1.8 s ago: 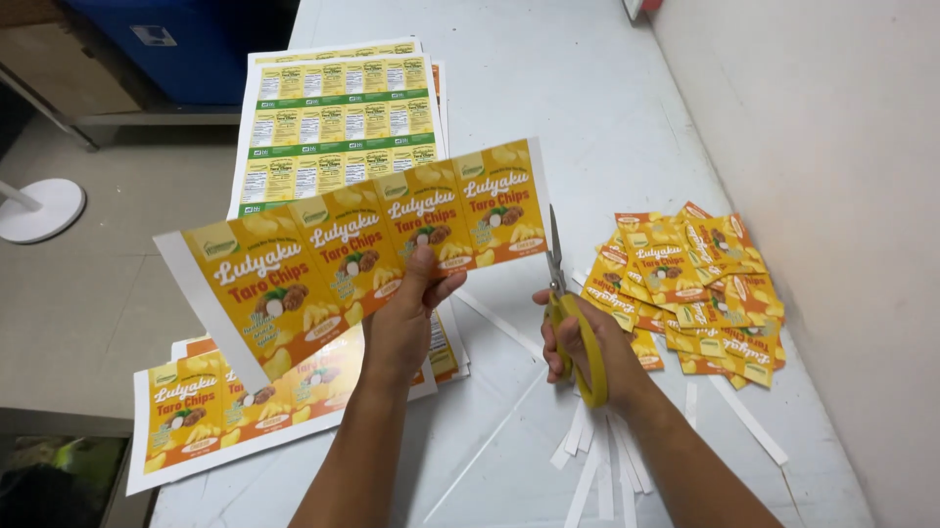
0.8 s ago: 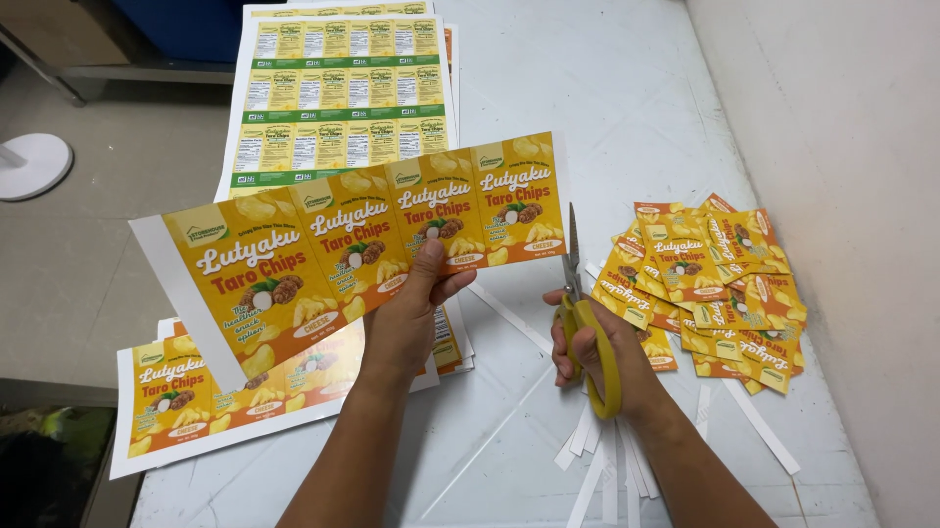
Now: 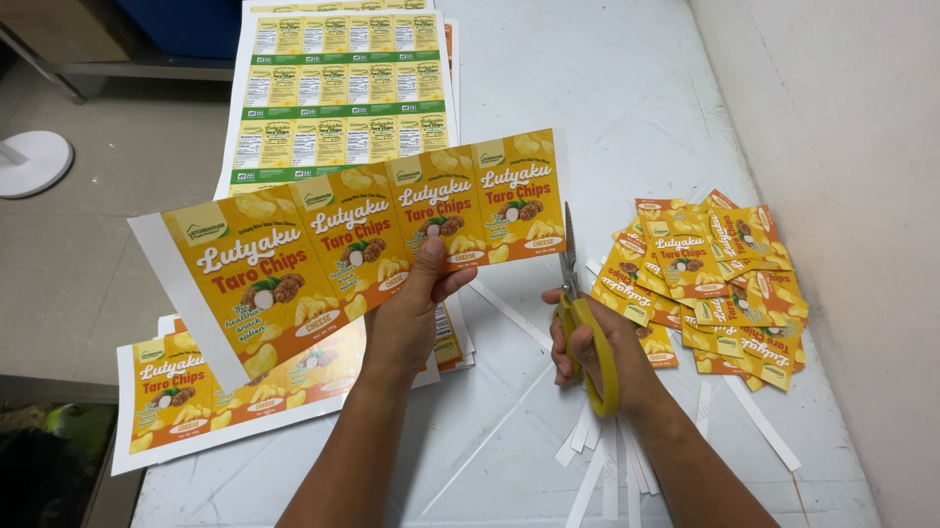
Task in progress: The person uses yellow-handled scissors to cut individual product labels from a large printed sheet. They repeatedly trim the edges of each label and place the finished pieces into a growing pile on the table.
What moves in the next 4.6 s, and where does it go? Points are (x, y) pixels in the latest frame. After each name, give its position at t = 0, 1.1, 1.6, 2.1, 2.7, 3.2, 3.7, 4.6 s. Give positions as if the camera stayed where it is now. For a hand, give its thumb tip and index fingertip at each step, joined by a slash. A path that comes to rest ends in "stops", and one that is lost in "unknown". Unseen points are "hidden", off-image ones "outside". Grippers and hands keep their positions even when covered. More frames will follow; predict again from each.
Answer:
strip of yellow taro chips labels: (367, 236) (367, 236) (366, 237) (366, 237) (366, 237) (368, 238) (370, 245) (392, 253)
left hand: (430, 239)/(426, 224) (431, 243)/(425, 229) (430, 243)/(424, 231) (431, 242)/(427, 228) (428, 241)/(429, 230) (429, 243)/(427, 230) (432, 246)/(431, 236) (453, 259)/(451, 250)
right hand: (580, 326)/(543, 305) (581, 325)/(544, 305) (581, 325)/(544, 305) (579, 326)/(544, 304) (570, 330)/(548, 306) (563, 334)/(549, 308) (580, 334)/(544, 312) (581, 321)/(553, 312)

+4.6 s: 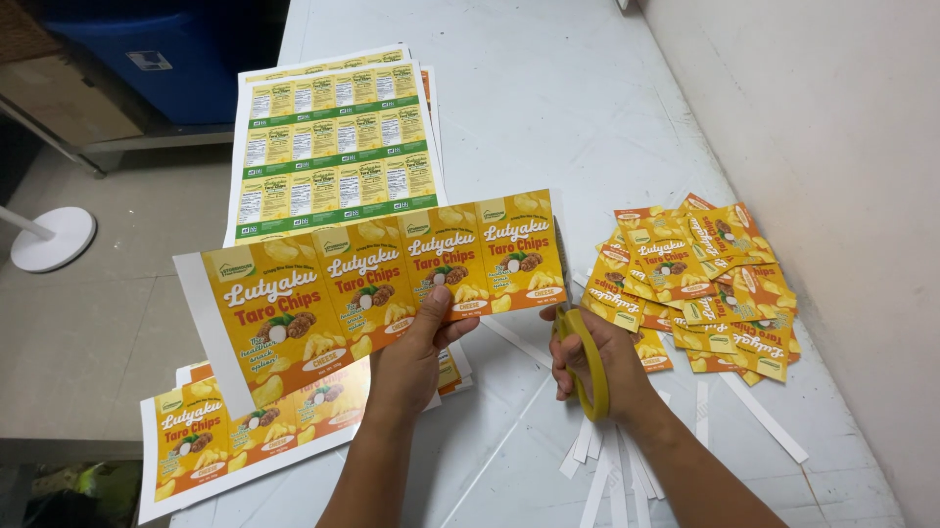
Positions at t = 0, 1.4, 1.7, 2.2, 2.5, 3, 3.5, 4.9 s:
yellow-handled scissors: (573, 320) (590, 317) (591, 316) (589, 310) (545, 338) (522, 361) (526, 358) (525, 353)
strip of yellow taro chips labels: (382, 287) (401, 292) (402, 292) (408, 288) (340, 280) (389, 282) stops
thin white paper offcut: hidden hidden hidden (578, 256) (628, 157) stops
left hand: (438, 287)/(439, 278) (458, 299)/(462, 293) (459, 299)/(460, 291) (458, 296)/(458, 291) (402, 271)/(413, 264) (438, 282)/(471, 296) (443, 282)/(475, 289) (444, 283)/(469, 280)
right hand: (564, 333)/(543, 327) (568, 325)/(563, 334) (567, 325)/(564, 333) (566, 313)/(562, 328) (565, 343)/(512, 348) (526, 386)/(494, 365) (533, 382)/(498, 360) (523, 381)/(500, 360)

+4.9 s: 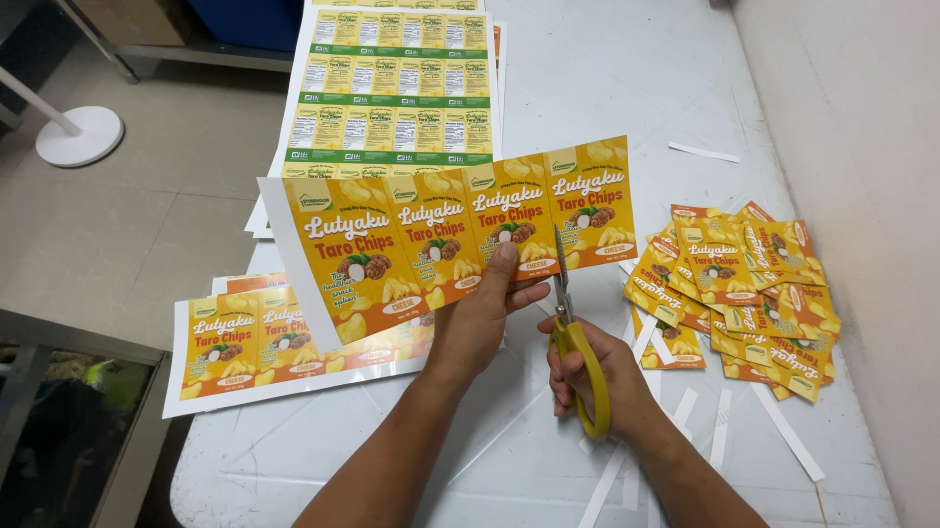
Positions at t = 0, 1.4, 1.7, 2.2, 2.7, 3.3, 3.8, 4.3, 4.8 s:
yellow-handled scissors: (570, 329) (581, 322) (581, 320) (603, 318) (599, 317) (611, 317) stops
strip of yellow taro chips labels: (454, 233) (477, 244) (476, 243) (504, 263) (502, 264) (512, 269) (518, 271) (521, 268) (492, 267)
single yellow taro chips label: hidden hidden hidden hidden hidden hidden hidden (646, 257) (653, 237)
left hand: (511, 241)/(530, 244) (530, 256)/(546, 275) (530, 254)/(543, 268) (550, 273)/(575, 307) (551, 272)/(571, 298) (560, 280)/(575, 309) (564, 286)/(570, 309) stops
right hand: (568, 354)/(538, 332) (581, 350)/(548, 326) (576, 348)/(551, 327) (603, 337)/(565, 327) (595, 342)/(573, 337) (613, 337)/(574, 334) (609, 327)/(576, 333) stops

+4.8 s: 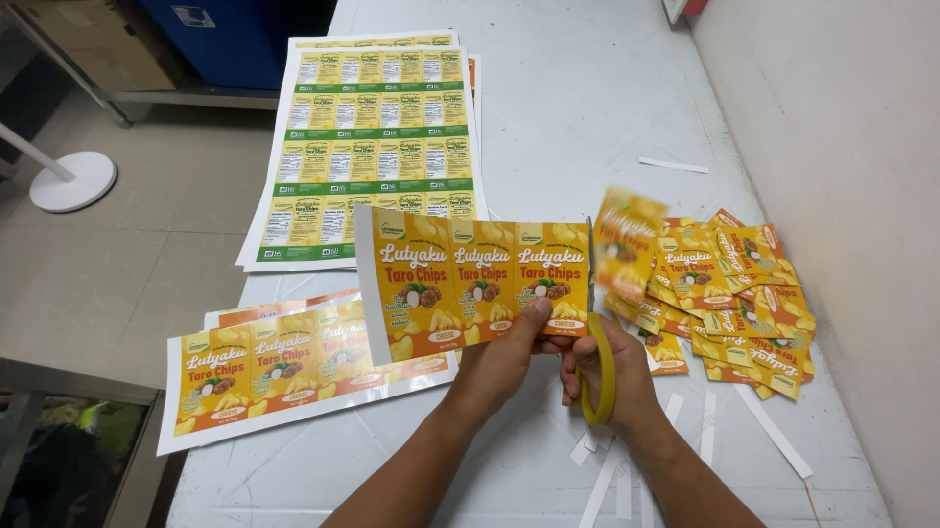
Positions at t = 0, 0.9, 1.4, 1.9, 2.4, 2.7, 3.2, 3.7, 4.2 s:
yellow-handled scissors: (593, 323) (644, 295) (644, 294) (554, 346) (551, 346) (555, 343) stops
strip of yellow taro chips labels: (473, 285) (511, 263) (514, 264) (430, 231) (478, 250) stops
single yellow taro chips label: (627, 246) (722, 289) stops
left hand: (544, 294)/(547, 315) (528, 292)/(498, 295) (540, 297)/(525, 306) (467, 253)/(483, 256) (508, 273)/(532, 296) stops
right hand: (586, 332)/(565, 341) (589, 316)/(612, 309) (588, 315)/(609, 296) (576, 369)/(520, 349) (563, 371)/(521, 349) (564, 371)/(519, 346) (564, 369)/(520, 349) (561, 367)/(521, 349) (556, 364)/(523, 349)

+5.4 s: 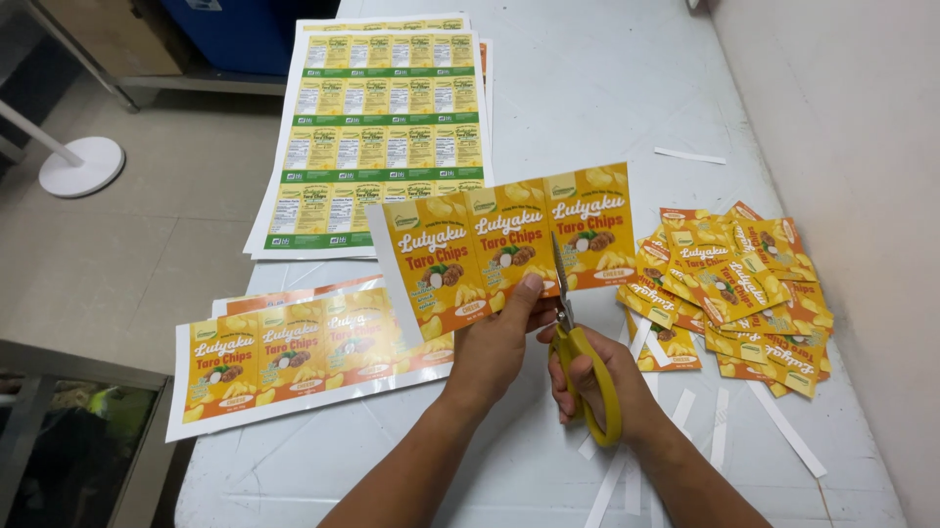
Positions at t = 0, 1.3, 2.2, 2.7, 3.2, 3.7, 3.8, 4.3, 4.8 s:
strip of yellow taro chips labels: (504, 246) (512, 254) (523, 264) stops
left hand: (533, 278)/(555, 312) (545, 283)/(550, 303) (552, 292)/(557, 326) (552, 291)/(559, 316) (553, 292)/(558, 309) (553, 292)/(560, 308) (552, 292)/(561, 316) (553, 291)/(559, 301) (552, 292)/(548, 284)
right hand: (583, 361)/(541, 342) (576, 358)/(543, 341) (588, 354)/(563, 356) (585, 350)/(569, 368) (583, 349)/(568, 369) (583, 349)/(562, 360) (578, 348)/(557, 357) (560, 350)/(544, 328) (569, 348)/(547, 336)

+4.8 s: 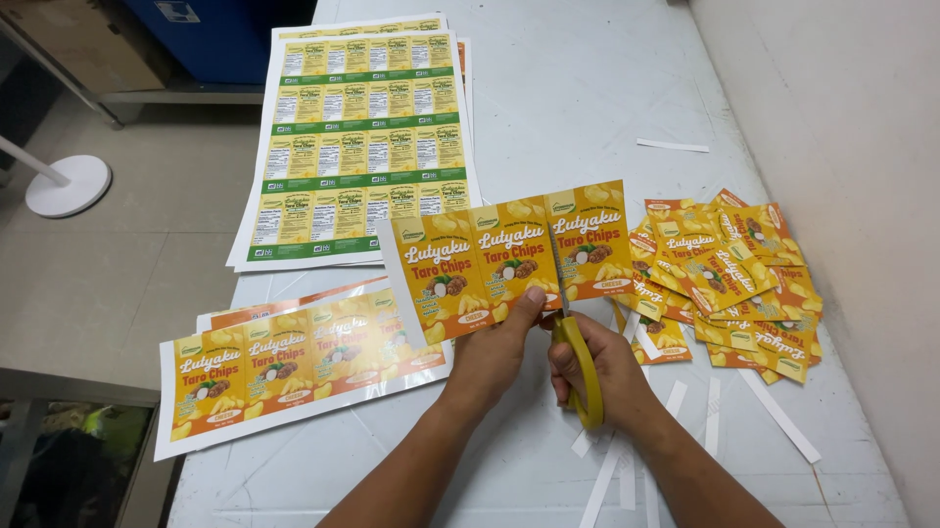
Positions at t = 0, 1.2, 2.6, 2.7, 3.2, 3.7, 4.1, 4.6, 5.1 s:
yellow-handled scissors: (568, 321) (589, 320) (583, 317) (583, 317) (586, 318) (590, 325) (588, 325) (583, 324) (569, 327)
strip of yellow taro chips labels: (505, 258) (531, 263) (527, 259) (522, 260) (521, 260) (539, 264) (538, 263) (537, 265) (517, 271)
left hand: (536, 290)/(533, 282) (536, 287)/(529, 283) (541, 285)/(537, 293) (535, 292)/(535, 300) (538, 293)/(549, 319) (550, 301)/(560, 327) (545, 299)/(555, 325) (550, 301)/(553, 324) (552, 297)/(560, 332)
right hand: (556, 345)/(535, 334) (579, 334)/(563, 360) (567, 332)/(558, 331) (565, 330)/(550, 331) (576, 326)/(558, 355) (588, 338)/(560, 353) (581, 333)/(563, 357) (562, 333)/(562, 361) (541, 350)/(551, 358)

